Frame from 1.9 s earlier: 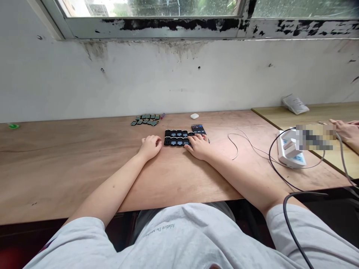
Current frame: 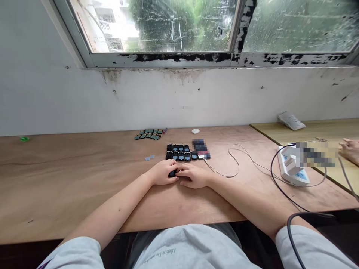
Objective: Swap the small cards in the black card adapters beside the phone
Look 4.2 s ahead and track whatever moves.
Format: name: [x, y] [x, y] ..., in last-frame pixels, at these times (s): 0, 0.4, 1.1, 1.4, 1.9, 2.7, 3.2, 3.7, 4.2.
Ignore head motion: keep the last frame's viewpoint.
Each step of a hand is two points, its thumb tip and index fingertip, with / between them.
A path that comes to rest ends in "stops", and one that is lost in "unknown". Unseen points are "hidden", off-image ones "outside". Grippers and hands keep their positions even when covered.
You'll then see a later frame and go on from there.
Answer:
black card adapter: [173, 173] [169, 163] [155, 149] [153, 150] [161, 148] [164, 147] [164, 145] [167, 146] [170, 147]
left hand: [178, 177]/[177, 173] [171, 164]/[173, 163] [153, 147]/[154, 149] [151, 147]/[152, 149] [161, 149]/[161, 150] [164, 149]/[163, 147] [165, 150]/[165, 149] [167, 151]/[167, 148] [169, 153]/[169, 149]
right hand: [182, 183]/[176, 178] [185, 175]/[179, 172] [185, 172]/[182, 173] stops

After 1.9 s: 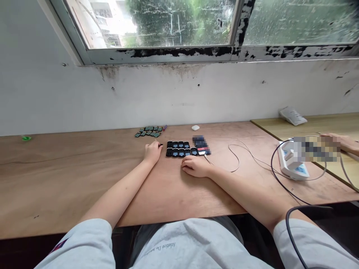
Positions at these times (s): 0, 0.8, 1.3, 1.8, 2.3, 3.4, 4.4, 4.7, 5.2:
black card adapter: [160, 145] [163, 143] [164, 142] [167, 143] [170, 144] stops
left hand: [161, 146]/[161, 147] [164, 146]/[163, 144] [165, 146]/[165, 146] [167, 148]/[167, 145] [169, 150]/[169, 146] [169, 157]/[171, 153] [167, 155]/[169, 153] [168, 155]/[170, 154] [167, 152]/[170, 150]
right hand: [184, 168]/[182, 169] [184, 168]/[182, 170] [184, 168]/[183, 170] [184, 168]/[183, 170] [184, 168]/[183, 170] [188, 159]/[189, 159] [191, 156]/[191, 154] [190, 155]/[192, 157] [184, 170]/[180, 168]

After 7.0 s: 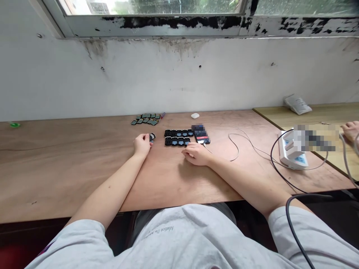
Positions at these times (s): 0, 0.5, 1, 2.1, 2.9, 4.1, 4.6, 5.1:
black card adapter: [152, 137] [163, 139] [164, 139] [168, 142] stops
left hand: [148, 134]/[150, 136] [162, 142]/[163, 142] [164, 144]/[167, 142] [169, 146]/[171, 143] [169, 143]/[168, 138] [171, 144]/[167, 136] [172, 145]/[168, 138] [171, 144]/[168, 139]
right hand: [187, 154]/[183, 156] [186, 155]/[183, 156] [186, 154]/[183, 157] [186, 150]/[185, 147] [193, 136]/[196, 134] [190, 145]/[191, 145] stops

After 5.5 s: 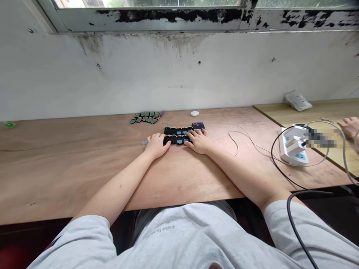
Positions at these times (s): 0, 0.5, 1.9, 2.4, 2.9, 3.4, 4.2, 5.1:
black card adapter: [190, 130] [190, 132] [183, 155] [179, 153] [176, 146] [164, 139] [158, 138] [163, 135]
left hand: [170, 142]/[167, 137] [169, 142]/[167, 137] [173, 146]/[174, 146] [180, 157]/[181, 154] [175, 147]/[175, 149] [166, 139]/[167, 137] [157, 137]/[156, 136] [162, 139]/[165, 137]
right hand: [185, 142]/[187, 134] [185, 144]/[187, 138] [183, 160]/[185, 157] [185, 157]/[181, 156] [186, 153]/[177, 145] [186, 153]/[180, 150] [186, 153]/[181, 151] [185, 154]/[183, 153]

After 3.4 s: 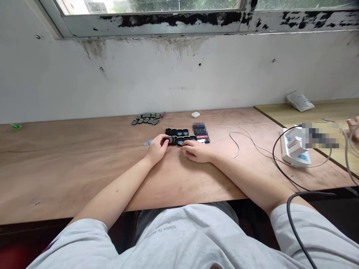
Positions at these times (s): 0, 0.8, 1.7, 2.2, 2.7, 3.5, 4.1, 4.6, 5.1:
black card adapter: [165, 140] [159, 139] [164, 137] [162, 134] [163, 136] [162, 134] [163, 134] [163, 134] [166, 131]
left hand: [167, 141]/[168, 138] [158, 138]/[158, 137] [163, 140]/[166, 138] [160, 137]/[162, 135] [162, 140]/[165, 138] [161, 141]/[166, 138] [162, 141]/[166, 138] [161, 141]/[166, 137] [168, 136]/[168, 137]

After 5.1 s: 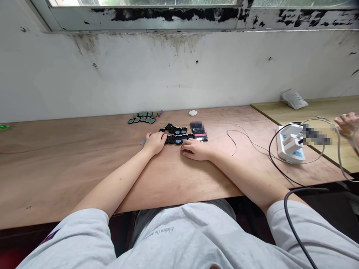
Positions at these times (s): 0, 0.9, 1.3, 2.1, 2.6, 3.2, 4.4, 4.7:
left hand: [165, 135]/[166, 136] [167, 135]/[167, 132] [165, 135]/[165, 134] [162, 129]/[159, 132] [168, 124]/[165, 124] [169, 132]/[166, 130] [172, 134]/[170, 131] [163, 143]/[163, 140]
right hand: [184, 154]/[181, 153] [184, 154]/[181, 153] [184, 154]/[181, 153] [184, 154]/[181, 153] [184, 154]/[181, 152] [184, 154]/[181, 152] [184, 151]/[184, 152] [188, 142]/[190, 142]

